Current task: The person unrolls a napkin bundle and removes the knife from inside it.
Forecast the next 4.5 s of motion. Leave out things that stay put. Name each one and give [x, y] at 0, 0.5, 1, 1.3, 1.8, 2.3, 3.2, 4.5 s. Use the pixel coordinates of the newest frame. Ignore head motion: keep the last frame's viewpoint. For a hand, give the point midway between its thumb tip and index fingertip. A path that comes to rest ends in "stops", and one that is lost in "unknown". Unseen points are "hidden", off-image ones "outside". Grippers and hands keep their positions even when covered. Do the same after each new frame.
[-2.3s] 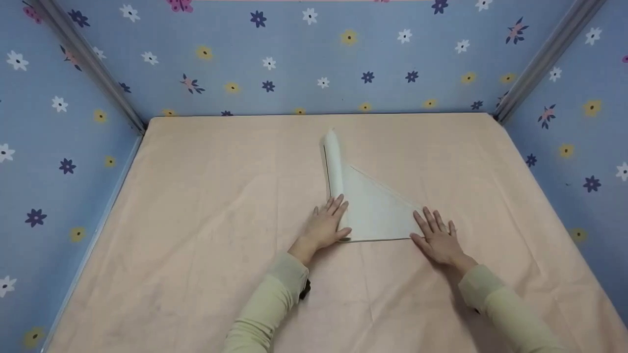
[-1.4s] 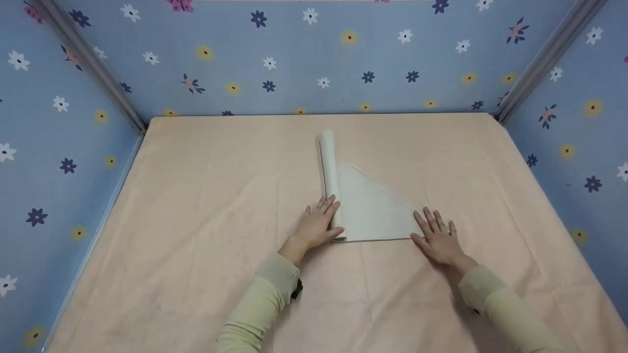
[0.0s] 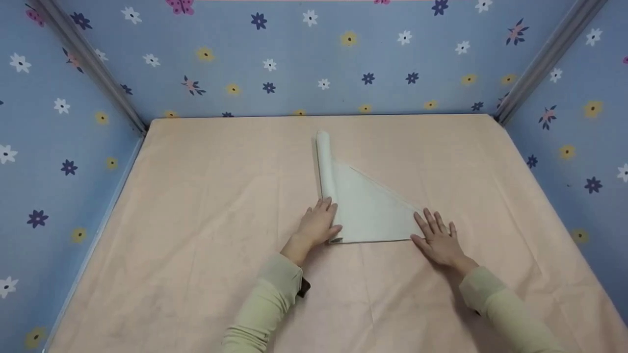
left hand: [332, 210] [341, 210] [343, 211] [340, 212] [336, 212] [332, 213] [326, 213] [316, 212]

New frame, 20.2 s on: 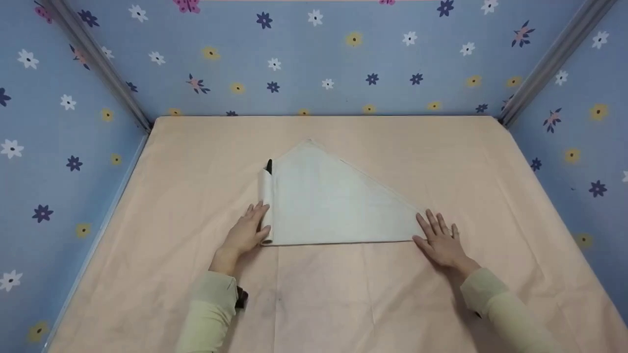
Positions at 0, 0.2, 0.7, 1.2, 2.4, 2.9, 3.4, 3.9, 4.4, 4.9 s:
dark table knife: [269, 167] [268, 167] [265, 169] [265, 170] [265, 170] hidden hidden hidden [260, 172] [257, 174]

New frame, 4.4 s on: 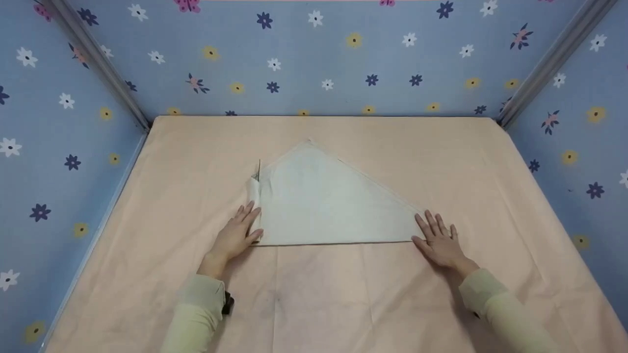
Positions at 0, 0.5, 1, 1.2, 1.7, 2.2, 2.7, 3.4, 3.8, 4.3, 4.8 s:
left hand: [254, 214] [249, 215] [245, 215] [243, 215] [240, 215] [242, 214] [252, 212] [254, 214] [253, 215] [249, 214] [244, 214]

